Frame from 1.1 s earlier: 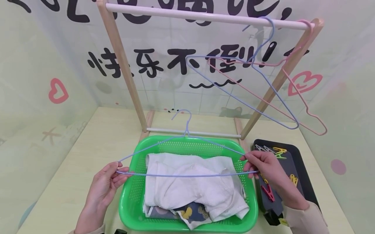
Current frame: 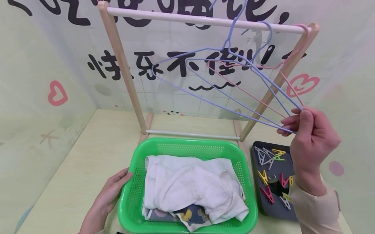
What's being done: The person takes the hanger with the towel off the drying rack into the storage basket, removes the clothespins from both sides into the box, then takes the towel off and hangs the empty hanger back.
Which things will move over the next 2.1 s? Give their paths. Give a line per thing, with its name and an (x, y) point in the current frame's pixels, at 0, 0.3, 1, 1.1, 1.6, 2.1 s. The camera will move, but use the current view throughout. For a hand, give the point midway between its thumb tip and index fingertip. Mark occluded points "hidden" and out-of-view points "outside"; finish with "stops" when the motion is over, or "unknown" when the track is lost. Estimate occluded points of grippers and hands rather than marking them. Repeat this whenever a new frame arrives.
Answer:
light blue wire hanger: (226, 81) (228, 76) (219, 88) (217, 89) (210, 86) hidden
right hand: (291, 110) (287, 102) (272, 110) (269, 112) (249, 120) unknown

